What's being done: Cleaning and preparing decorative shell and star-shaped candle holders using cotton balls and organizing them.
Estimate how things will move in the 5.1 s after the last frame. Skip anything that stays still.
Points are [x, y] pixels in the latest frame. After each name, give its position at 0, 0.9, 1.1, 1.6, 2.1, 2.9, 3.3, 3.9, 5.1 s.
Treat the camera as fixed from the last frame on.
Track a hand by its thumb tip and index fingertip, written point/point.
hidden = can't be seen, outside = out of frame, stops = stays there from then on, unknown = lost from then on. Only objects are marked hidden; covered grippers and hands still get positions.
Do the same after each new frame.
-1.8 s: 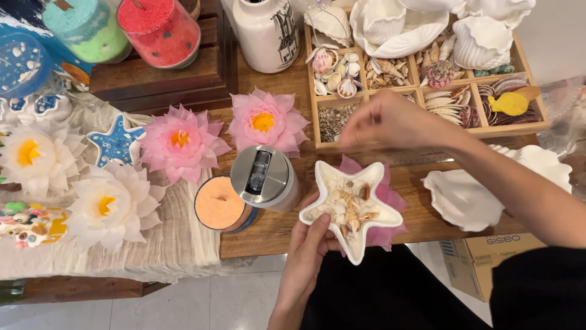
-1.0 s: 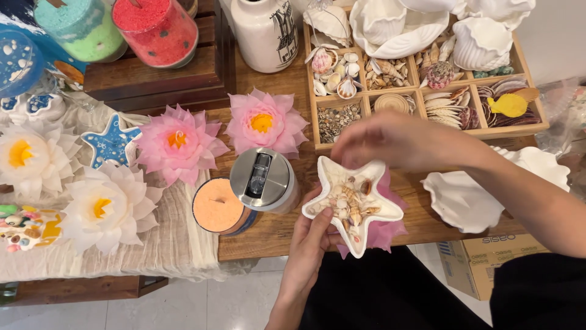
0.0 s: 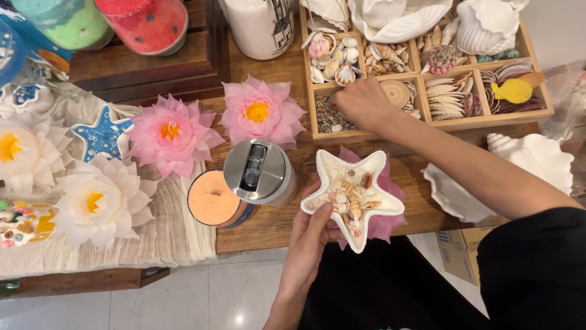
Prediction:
right hand: [342, 106]/[345, 107] [366, 113]/[359, 110] [355, 110]/[364, 110] [349, 105]/[352, 103] [361, 107]/[358, 102] [361, 105]/[357, 100] [358, 106]/[357, 108] [357, 190]/[343, 185] [341, 120]/[334, 114]

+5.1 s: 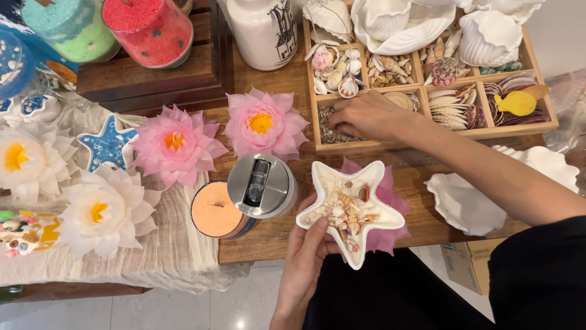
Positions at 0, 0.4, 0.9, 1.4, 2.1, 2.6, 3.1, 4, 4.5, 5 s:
right hand: [342, 132]/[335, 126] [339, 131]/[332, 124] [342, 119]/[328, 108] [336, 110]/[327, 104] [332, 118]/[333, 115] [330, 116]/[330, 113] [330, 120]/[328, 116] [330, 123]/[328, 121] [329, 117]/[328, 113] [333, 131]/[332, 128]

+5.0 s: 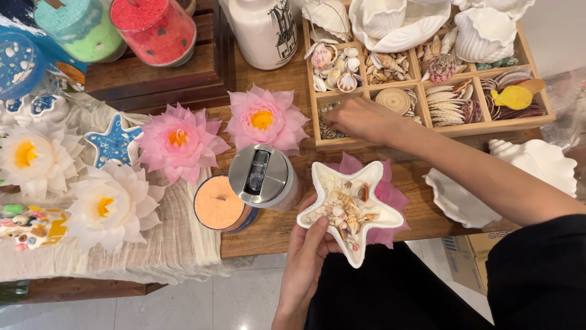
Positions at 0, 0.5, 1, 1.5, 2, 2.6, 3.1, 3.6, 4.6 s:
white star-shaped dish with seashells: [350, 209] [350, 210] [351, 217] [337, 177] [460, 133] [453, 167] [490, 135] [469, 131] [456, 183]
white ceramic conch dish: [459, 199] [459, 199] [459, 199] [459, 199] [459, 199] [459, 199] [459, 199] [459, 199] [528, 119]
white ceramic conch dish: [538, 164] [538, 164] [538, 164] [538, 164] outside [561, 117] outside outside outside
left hand: [322, 219]/[324, 194] [323, 220]/[325, 195] [323, 220]/[325, 194] [307, 196]/[306, 166] [440, 150]/[433, 127] [457, 192]/[425, 171] [482, 151]/[452, 131] [462, 149]/[448, 134] [449, 211]/[429, 185]
right hand: [334, 127]/[333, 124] [331, 123]/[329, 119] [352, 213]/[340, 204] [533, 92]/[512, 66] outside [514, 109]/[501, 104] [573, 58]/[563, 57] [568, 48]/[561, 61] [490, 136]/[478, 102]

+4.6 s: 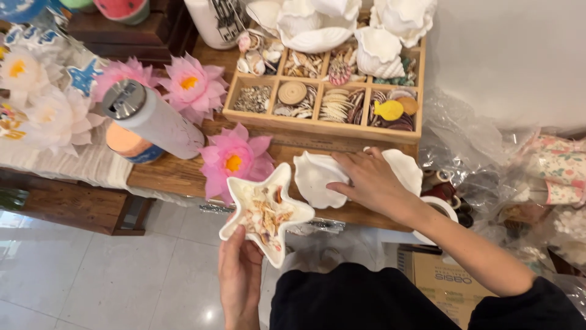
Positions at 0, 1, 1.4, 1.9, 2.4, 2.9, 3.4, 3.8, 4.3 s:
white star-shaped dish with seashells: [266, 213] [254, 241] [251, 245] [235, 257] [210, 270] [212, 246] [224, 210] stops
white ceramic conch dish: [322, 179] [273, 153] [275, 164] [260, 180] stops
small white ceramic shell cup: [405, 11] [405, 11] [405, 11] [405, 11] [405, 11] [375, 122] [381, 61] [296, 103] [303, 104]
left hand: [238, 230]/[246, 208] [223, 246]/[236, 224] [217, 250]/[230, 227] [204, 265]/[219, 245] [173, 276]/[195, 256] [178, 253]/[197, 234] [194, 218]/[210, 200] [192, 221]/[208, 202] [189, 218]/[206, 197]
right hand: [329, 186]/[334, 155] [296, 151]/[306, 135] [297, 159]/[310, 144] [362, 94]/[362, 84] [380, 104]/[383, 98] [393, 115]/[410, 106] [411, 55]/[423, 62] [315, 93]/[328, 104] [329, 83]/[339, 97]

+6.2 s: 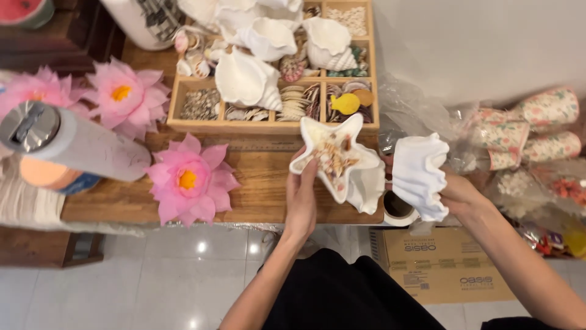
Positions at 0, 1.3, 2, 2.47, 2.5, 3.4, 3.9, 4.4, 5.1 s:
white star-shaped dish with seashells: [333, 154] outside [244, 133] [211, 134] [213, 135] [293, 123] [295, 120] [298, 119] [306, 120]
white ceramic conch dish: [366, 182] [254, 282] [234, 90] [188, 117] [190, 119] [237, 133] [254, 128] [264, 127] [267, 103]
large ruffled white shell dish: [420, 176] outside [213, 123] [164, 139] [165, 141] [226, 145] [240, 147] [251, 150] [247, 132]
left hand: [312, 162]/[312, 146] [228, 77]/[187, 29] [261, 155]/[252, 147] [225, 149]/[224, 146] [224, 149]/[223, 147] [295, 129]/[296, 126] [296, 128]/[300, 125] [302, 128]/[305, 126] [296, 158]/[295, 157]
right hand: [423, 168]/[411, 163] [167, 293]/[148, 235] [207, 83]/[206, 76] [173, 118]/[180, 117] [172, 122]/[180, 119] [229, 135]/[229, 135] [245, 137]/[246, 134] [255, 141]/[256, 137] [243, 126]/[238, 123]

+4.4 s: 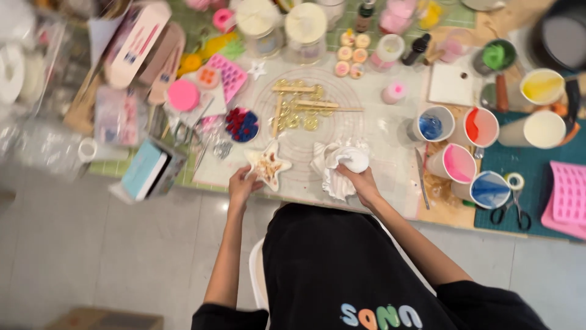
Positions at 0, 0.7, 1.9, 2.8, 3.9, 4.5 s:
white star-shaped dish with seashells: [267, 165] [254, 172] stops
large ruffled white shell dish: [345, 166] [363, 138] [328, 148] stops
white tissue roll: [101, 150] [101, 150] [101, 150] [193, 127] [173, 116] [62, 154]
white tissue sheet: hidden hidden hidden hidden [200, 146] [286, 159]
left hand: [255, 174]/[252, 166] [243, 141]/[248, 136] [151, 139]/[152, 135] [165, 131]/[174, 124] [155, 124]/[170, 119] [57, 144]/[43, 154]
right hand: [339, 167]/[339, 158] [370, 144]/[381, 139] [310, 156]/[310, 147] [177, 167]/[199, 116] [194, 172]/[207, 162] [286, 163]/[285, 165]

